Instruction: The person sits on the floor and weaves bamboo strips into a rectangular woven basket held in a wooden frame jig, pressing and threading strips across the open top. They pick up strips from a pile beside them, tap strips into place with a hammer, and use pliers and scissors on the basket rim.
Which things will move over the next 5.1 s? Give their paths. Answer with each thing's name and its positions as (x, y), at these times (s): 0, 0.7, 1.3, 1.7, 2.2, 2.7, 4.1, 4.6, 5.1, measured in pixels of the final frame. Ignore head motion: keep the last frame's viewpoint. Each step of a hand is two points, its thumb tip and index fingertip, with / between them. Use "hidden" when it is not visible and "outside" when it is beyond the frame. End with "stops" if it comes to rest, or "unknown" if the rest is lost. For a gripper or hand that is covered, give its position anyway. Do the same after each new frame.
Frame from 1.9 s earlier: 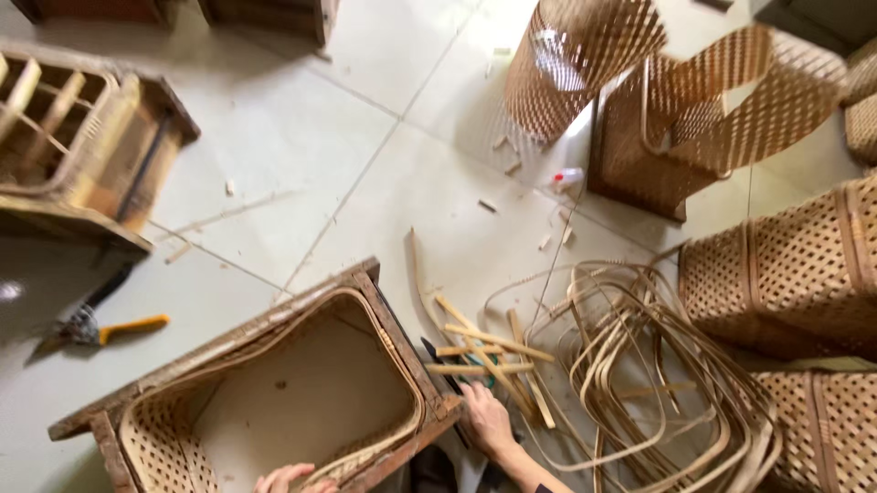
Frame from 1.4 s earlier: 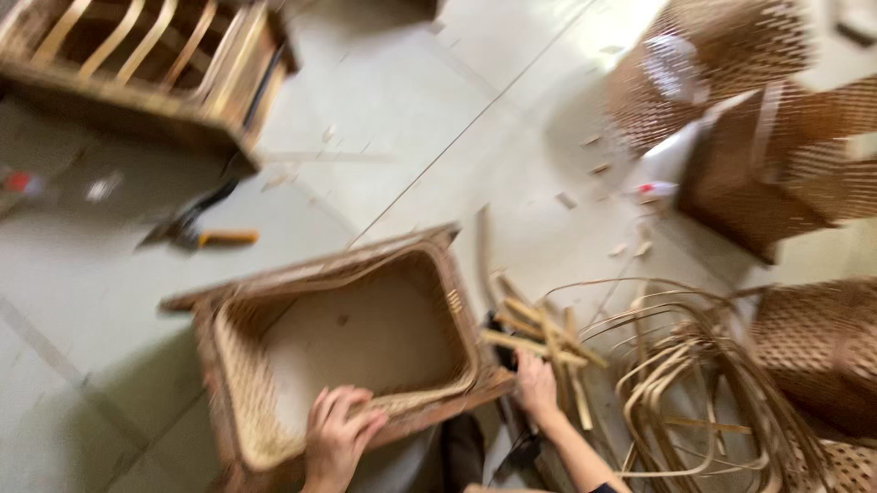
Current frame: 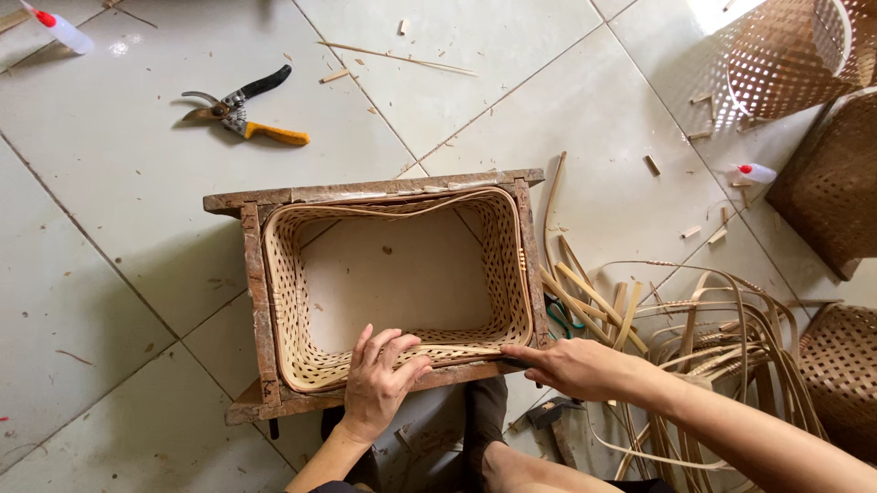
dark-bladed knife with wooden handle: (541, 368) (607, 401) (595, 402) (612, 388) (625, 398) (648, 410) (609, 369) hidden hidden
left hand: (428, 370)/(426, 362) (433, 367)/(432, 357) (437, 368)/(437, 353) (441, 366)/(435, 358) (440, 364)/(435, 356) (448, 366)/(443, 354) (409, 364)/(410, 346) (292, 394)/(294, 383) (296, 383)/(293, 378)
right hand: (528, 377)/(504, 344) (528, 384)/(508, 342) (531, 382)/(516, 345) (540, 377)/(516, 336) (545, 378)/(528, 337) (578, 383)/(557, 336) (605, 355)/(595, 359) (578, 352)/(577, 352) (405, 361)/(392, 347)

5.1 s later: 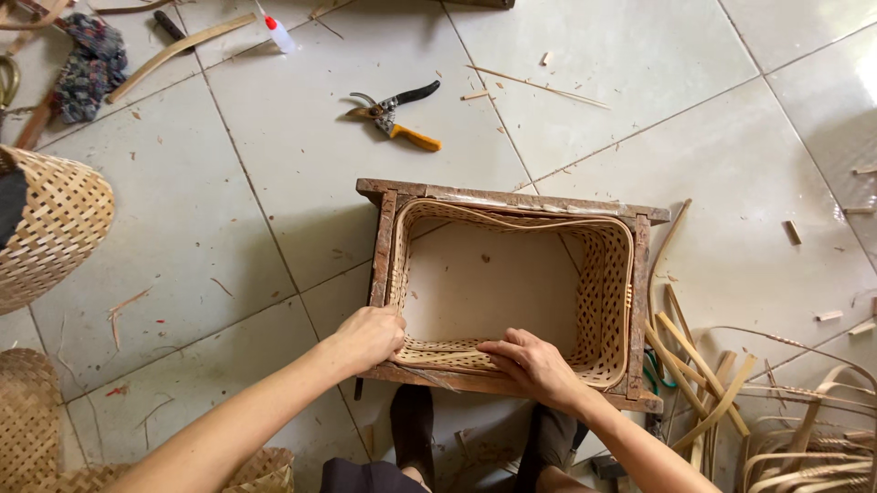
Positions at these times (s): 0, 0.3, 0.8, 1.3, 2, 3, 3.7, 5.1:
woven basket in wooden frame jig: (510, 294) (510, 294) (510, 294) (510, 294) (510, 294) (510, 294) (510, 294) (527, 278)
left hand: (389, 353)/(388, 348) (390, 346)/(385, 342) (400, 265)/(381, 258) (508, 213)/(500, 151) (553, 219)/(543, 167) (505, 342)/(522, 319) (515, 350)/(521, 328) (614, 438)/(620, 412)
right hand: (491, 359)/(482, 344) (492, 353)/(480, 336) (411, 251)/(409, 251) (464, 273)/(460, 278) (496, 283)/(488, 282) (405, 236)/(418, 248) (407, 239)/(424, 249) (752, 428)/(774, 428)

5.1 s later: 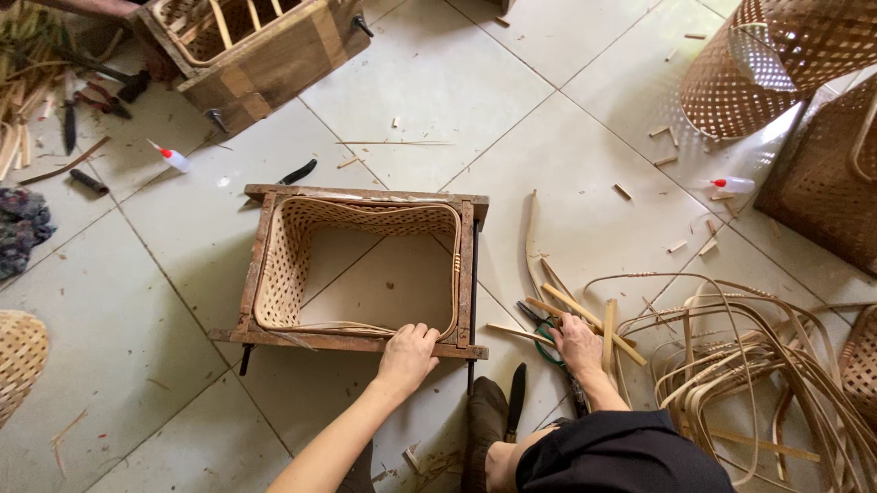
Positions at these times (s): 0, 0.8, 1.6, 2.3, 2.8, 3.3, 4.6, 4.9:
woven basket in wooden frame jig: (359, 270) (359, 332) (357, 327) (357, 327) (357, 327) (357, 327) (350, 324) (325, 321)
flat bamboo strip: (582, 318) (603, 323) (369, 282) (379, 277) (353, 290) (357, 291) (369, 278) (369, 278)
flat bamboo strip: hidden hidden hidden hidden hidden hidden (560, 256) (364, 267)
left hand: (437, 365)/(432, 341) (437, 431)/(419, 409) (342, 345)/(347, 339) (352, 310)/(358, 312) (311, 295)/(349, 303) (339, 282)/(360, 298) (415, 397)/(413, 372) (362, 358)/(366, 328)
right hand: (544, 323)/(559, 317) (614, 361)/(618, 354) (155, 228)/(180, 234) (206, 232)/(217, 220) (221, 243)/(222, 240) (230, 241)/(231, 237) (505, 175)/(499, 163) (247, 236)/(266, 239)

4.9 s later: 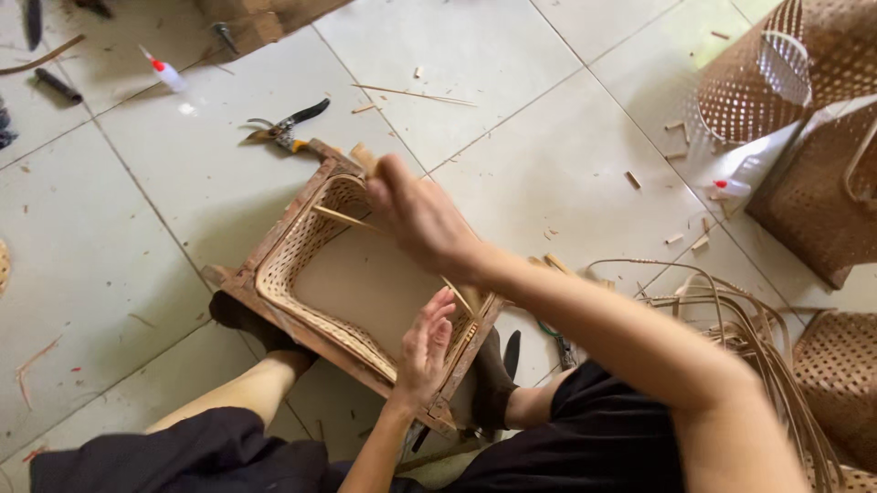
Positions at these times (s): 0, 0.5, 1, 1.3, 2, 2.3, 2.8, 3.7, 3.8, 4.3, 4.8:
woven basket in wooden frame jig: (367, 288) (367, 288) (367, 288) (367, 288) (367, 288) (366, 294) (364, 219) (356, 203) (363, 212) (383, 229) (389, 221)
hammer with wooden handle: hidden hidden hidden hidden hidden hidden hidden (544, 342) (544, 342) (548, 351) (543, 258)
flat bamboo strip: (418, 226) (378, 259) (378, 266) (374, 268) (374, 252) (384, 272) (388, 193) stops
left hand: (447, 321)/(448, 291) (424, 328)/(422, 320) (406, 293)/(406, 296) (393, 291)/(389, 286) (401, 287)/(398, 291) (393, 298)/(380, 304) (260, 205)/(251, 192) (371, 279)/(370, 240) (384, 291)/(379, 253) (418, 296)/(416, 255) (416, 289)/(410, 253)
right hand: (373, 185)/(385, 190) (302, 223)/(316, 224) (292, 220)/(284, 202) (282, 231)/(273, 213) (343, 275)/(333, 249) (393, 455)/(388, 396) (434, 328)/(420, 299) (553, 303)/(561, 295) (548, 316)/(561, 308) (547, 361)/(556, 352) (542, 281)/(531, 275)

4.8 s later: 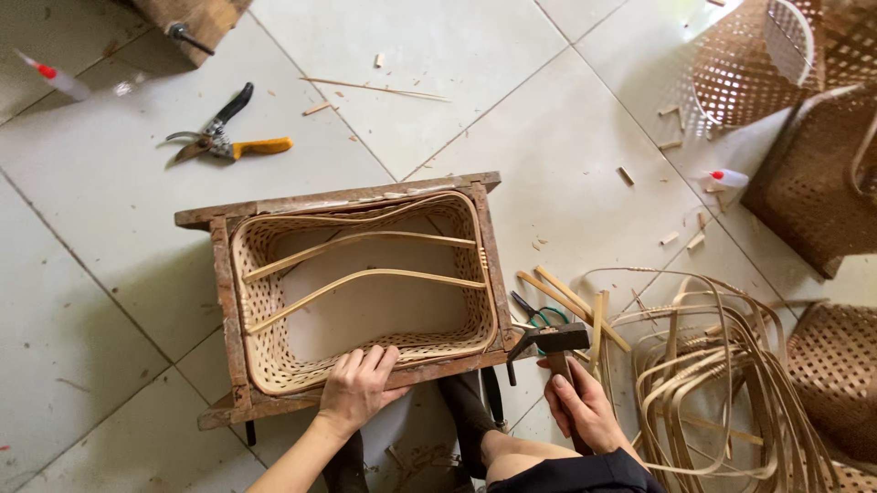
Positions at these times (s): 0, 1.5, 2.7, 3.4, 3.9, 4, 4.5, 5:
hammer with wooden handle: (559, 356) (510, 242) (179, 220) (196, 290) (264, 297) (379, 240) (498, 234) (495, 238)
short bamboo strip: hidden hidden hidden hidden hidden hidden (564, 290) (546, 283)
left hand: (402, 392)/(391, 350) (401, 384)/(389, 344) (389, 368)/(372, 335) (392, 372)/(376, 335) (390, 377)/(376, 344) (387, 381)/(373, 345) (410, 347)/(407, 342) (410, 372)/(402, 339)
right hand: (558, 379)/(542, 366) (512, 269)/(519, 235) (241, 243)/(208, 202) (261, 305)/(230, 266) (342, 312)/(320, 276) (431, 270)/(428, 235) (497, 258)/(510, 233) (525, 263)/(528, 260)

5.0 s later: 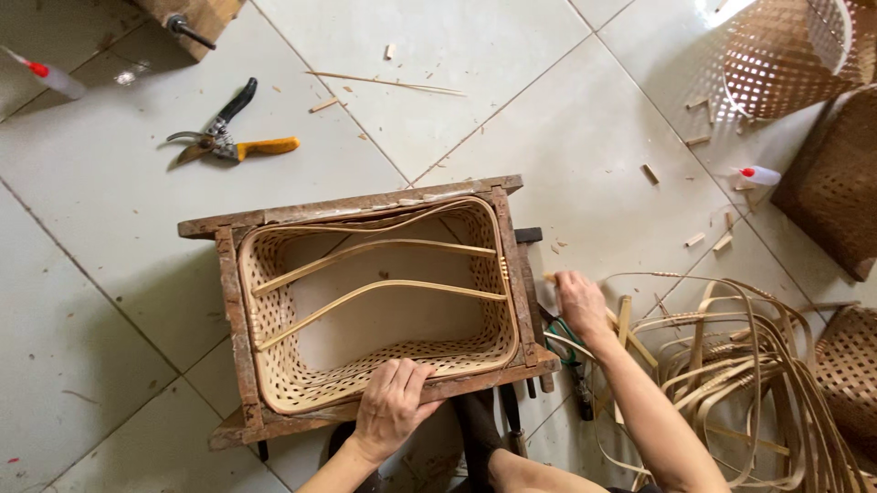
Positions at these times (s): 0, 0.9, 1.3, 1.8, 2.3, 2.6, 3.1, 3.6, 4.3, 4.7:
green-handled scissors: (562, 334) (562, 334) (562, 334) (562, 334) (562, 334) (558, 328) (552, 256) (483, 197) (476, 198) (472, 191)
short bamboo strip: (582, 304) (453, 310) (458, 290) (531, 289) (602, 300) (585, 309) stops
left hand: (436, 402)/(428, 369) (429, 404)/(424, 372) (403, 222)/(402, 196) (391, 232)/(390, 215) (382, 248)/(392, 224) stops
right hand: (554, 277)/(557, 274) (446, 211)/(441, 221) (439, 213)/(445, 216) (522, 206)/(510, 204) (565, 313)/(576, 301) (561, 336)/(573, 328) (546, 258)/(557, 245) (485, 214)/(492, 180) (476, 210)/(479, 177) (475, 203)/(482, 170)

